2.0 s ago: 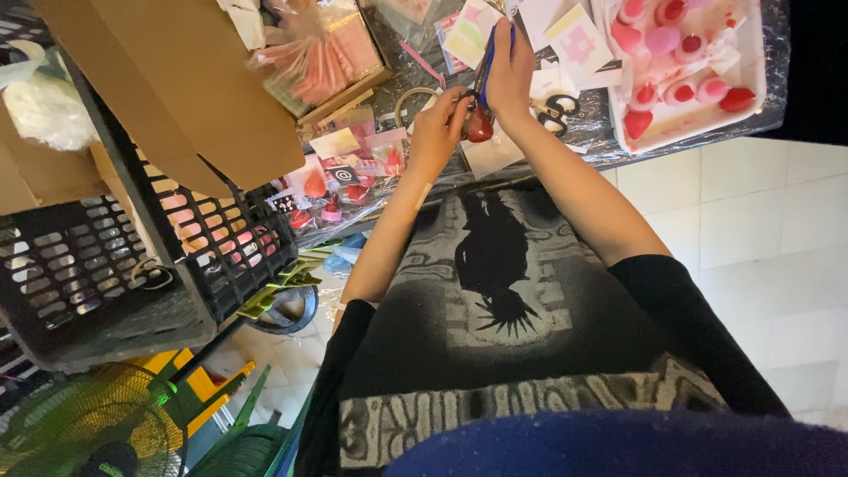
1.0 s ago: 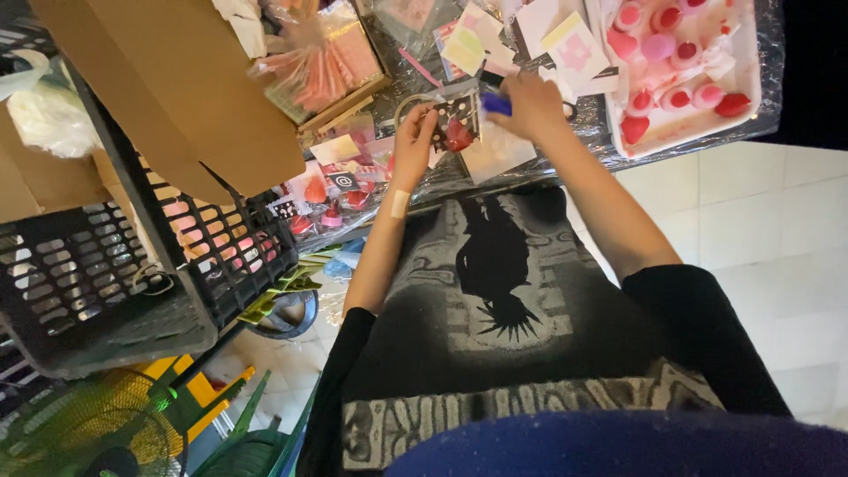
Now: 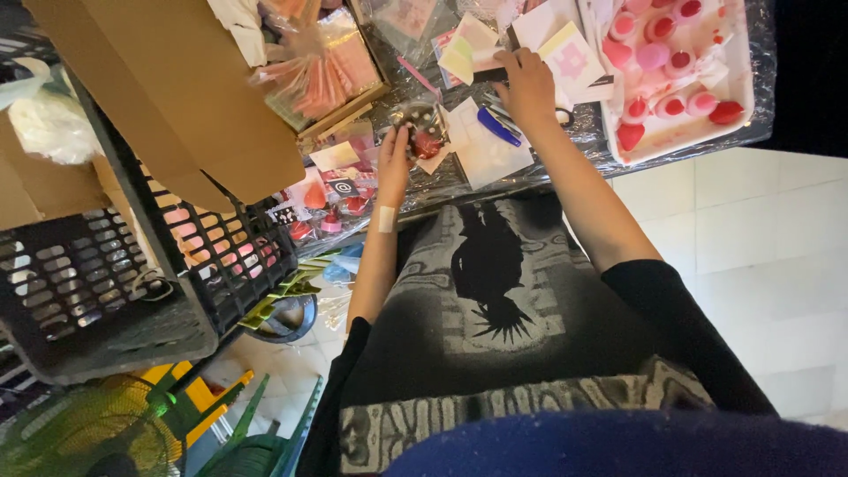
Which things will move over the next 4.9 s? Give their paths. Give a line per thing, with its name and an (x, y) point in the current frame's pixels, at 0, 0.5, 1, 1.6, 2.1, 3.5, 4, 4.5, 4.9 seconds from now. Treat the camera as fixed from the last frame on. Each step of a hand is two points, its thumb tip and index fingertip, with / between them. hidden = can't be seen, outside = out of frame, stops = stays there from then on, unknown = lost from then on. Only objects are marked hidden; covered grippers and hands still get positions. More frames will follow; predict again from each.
polka-dot packet with red item: (424, 136) (432, 138) (444, 145) (451, 147) (454, 145) (446, 144) (455, 128) (457, 148) (454, 146)
pink and black folded header card: (489, 69) (489, 69) (489, 69) (489, 69) (489, 69) (458, 132) (466, 137) (455, 120) (453, 118)
left hand: (403, 130)/(412, 124) (412, 130)/(421, 129) (430, 135)/(416, 111) (433, 134)/(437, 133) (437, 134)/(439, 139) (449, 146)/(437, 122) (455, 150)/(451, 141) (443, 136)/(438, 128) (432, 134)/(433, 125)
right hand: (495, 88)/(498, 57) (503, 76)/(510, 60) (454, 130)/(456, 124) (466, 124)/(467, 121) (474, 118)/(470, 118) (466, 130)/(469, 122) (476, 130)/(474, 126) (468, 117)/(468, 113) (465, 115)/(469, 118)

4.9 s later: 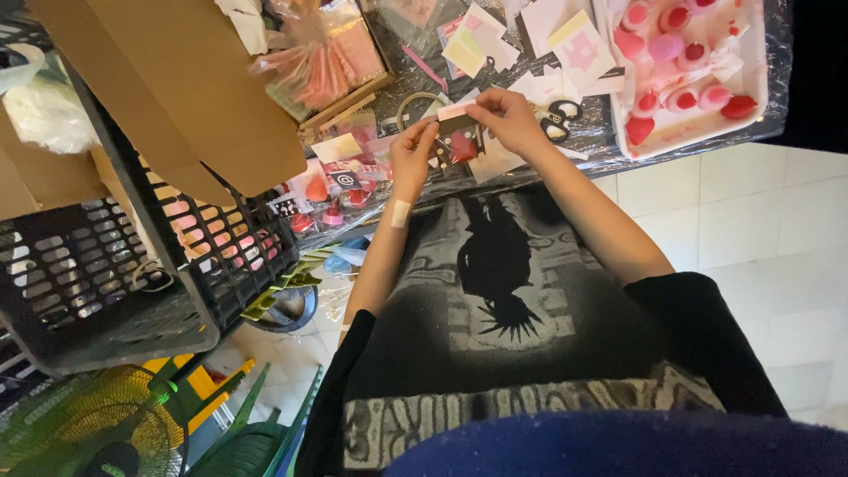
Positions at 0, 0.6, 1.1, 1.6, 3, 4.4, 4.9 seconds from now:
polka-dot packet with red item: (457, 140) (461, 141) (460, 144) (458, 146) (451, 127) stops
pink and black folded header card: (456, 111) (455, 115) (456, 118) (456, 119) (472, 136) (513, 97) (523, 85)
left hand: (434, 127)/(436, 119) (440, 128)/(439, 118) (443, 130)/(440, 123) (445, 130)/(439, 122) (448, 161)/(458, 147) (442, 148)/(447, 136) (441, 143)/(442, 135)
right hand: (469, 108)/(473, 112) (466, 113)/(472, 110) (467, 117)/(473, 118) (470, 120)/(470, 118) (479, 128)/(475, 122) (525, 105)/(530, 100) (529, 100)/(539, 103)

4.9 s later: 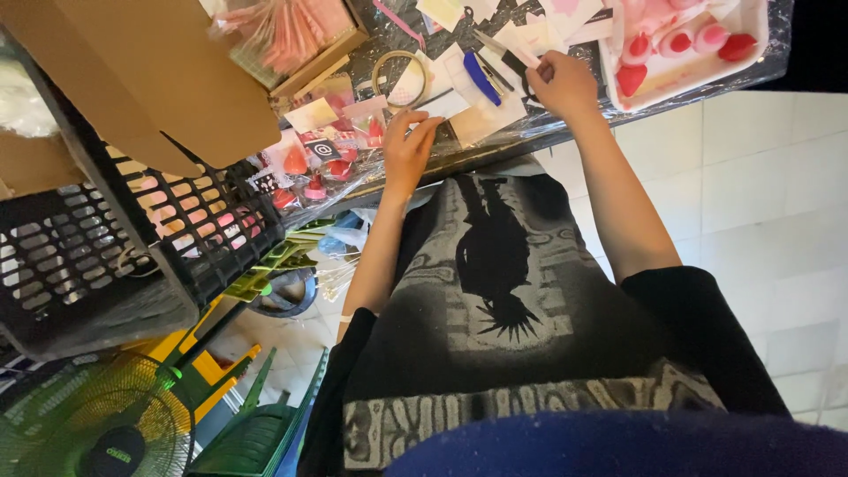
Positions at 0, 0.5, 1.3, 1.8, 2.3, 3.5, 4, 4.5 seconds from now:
blue stapler: (482, 78) (482, 78) (482, 78) (505, 86) (503, 79) (479, 61) stops
polka-dot packet with red item: (443, 106) (447, 123) (452, 126) (447, 121) (439, 113) (455, 119) stops
pink and black folded header card: (521, 58) (539, 63) stops
left hand: (434, 126)/(435, 118) (430, 117)/(429, 106) (435, 109)/(439, 106) (432, 107)/(434, 105) (422, 100)/(424, 100) (451, 98)/(451, 91) stops
right hand: (527, 74)/(538, 76) (478, 89)/(482, 82) (461, 101)/(464, 107) (480, 85)/(487, 72) (495, 93)/(505, 63) (480, 23)/(476, 29) stops

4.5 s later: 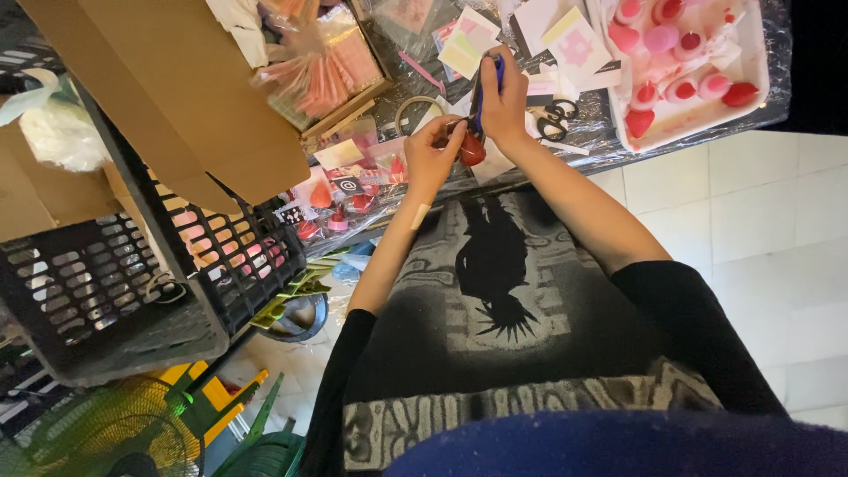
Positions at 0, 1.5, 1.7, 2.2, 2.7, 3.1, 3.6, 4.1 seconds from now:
blue stapler: (484, 91) (511, 67) (491, 114) (495, 139) stops
pink and black folded header card: (535, 90) (535, 90) (535, 90) (535, 99) (467, 119) (460, 120) stops
left hand: (463, 126)/(462, 119) (449, 122)/(448, 114) (440, 124)/(444, 118) (435, 132)/(443, 122) (444, 129)/(447, 120) (445, 130)/(448, 119) (448, 130)/(448, 124) (455, 133)/(448, 133)
right hand: (485, 59)/(479, 66) (508, 44)/(507, 49) (482, 123)/(498, 97) (524, 111)/(533, 92) (465, 123)/(470, 104) (457, 122)/(460, 111) (469, 127)/(470, 113) (470, 125)/(469, 114)

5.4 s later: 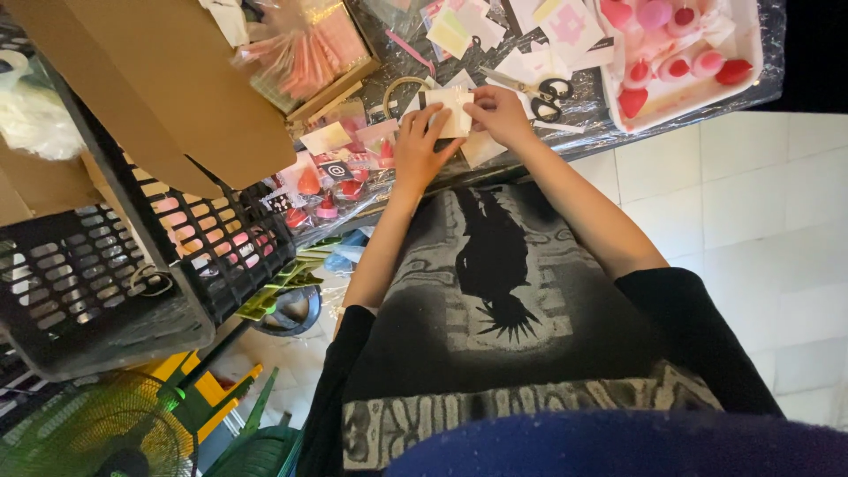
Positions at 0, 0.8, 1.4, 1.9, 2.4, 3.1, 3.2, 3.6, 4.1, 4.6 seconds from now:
polka-dot packet with red item: (448, 115) (450, 112) (456, 129) (457, 130) (459, 129) (461, 132) (460, 132) (458, 131) (454, 103) (445, 115)
pink and black folded header card: (465, 111) (470, 116) (453, 106) (454, 104) (455, 103) (456, 106) (456, 105) (454, 105) (462, 105) (463, 132)
left hand: (461, 139)/(448, 111) (457, 138)/(460, 121) (439, 115)/(444, 117) (444, 115)/(447, 110) (444, 112)/(443, 105) (445, 116)/(446, 115) (445, 116)/(446, 115) (443, 115)/(443, 118) (445, 120)/(445, 115) (435, 141)/(446, 130)
right hand: (466, 104)/(467, 98) (467, 109)/(472, 107) (471, 100)/(471, 103) (473, 99)/(474, 100) (470, 103)/(474, 103) (468, 107)/(473, 105) (469, 107)/(476, 105) (465, 107)/(476, 106) (472, 100)/(473, 89) (476, 120)/(468, 117)

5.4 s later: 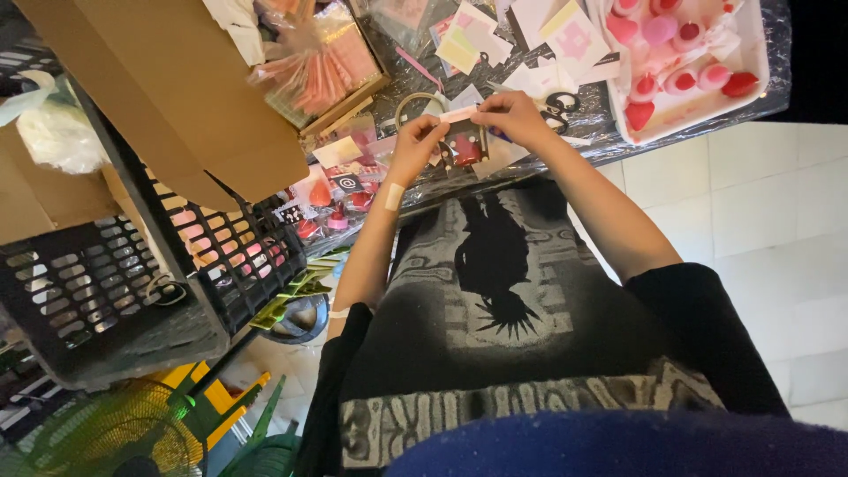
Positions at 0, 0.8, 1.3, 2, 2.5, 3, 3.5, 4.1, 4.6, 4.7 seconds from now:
polka-dot packet with red item: (461, 143) (463, 140) (461, 141) (452, 130) (451, 130) (448, 132) (447, 131) (423, 132) (412, 136) (412, 136)
pink and black folded header card: (458, 115) (462, 115) (461, 117) (474, 101) (463, 100) (458, 113) (464, 115) (481, 112) (488, 107) (480, 102)
left hand: (445, 126)/(445, 131) (451, 130)/(451, 124) (448, 130)/(447, 125) (451, 111)/(457, 114) (451, 123)/(453, 110) (447, 122)/(451, 116) (458, 125)/(457, 120) (457, 121)/(459, 120) (465, 99)/(461, 96) (476, 90)/(469, 80)
right hand: (474, 119)/(478, 120) (475, 115)/(480, 117) (475, 118)/(480, 117) (489, 104)/(493, 83) (475, 111)/(477, 88) (459, 122)/(464, 108) (466, 126)/(469, 117) (502, 101)/(501, 100) (567, 72)/(576, 73) (566, 76)/(573, 74)

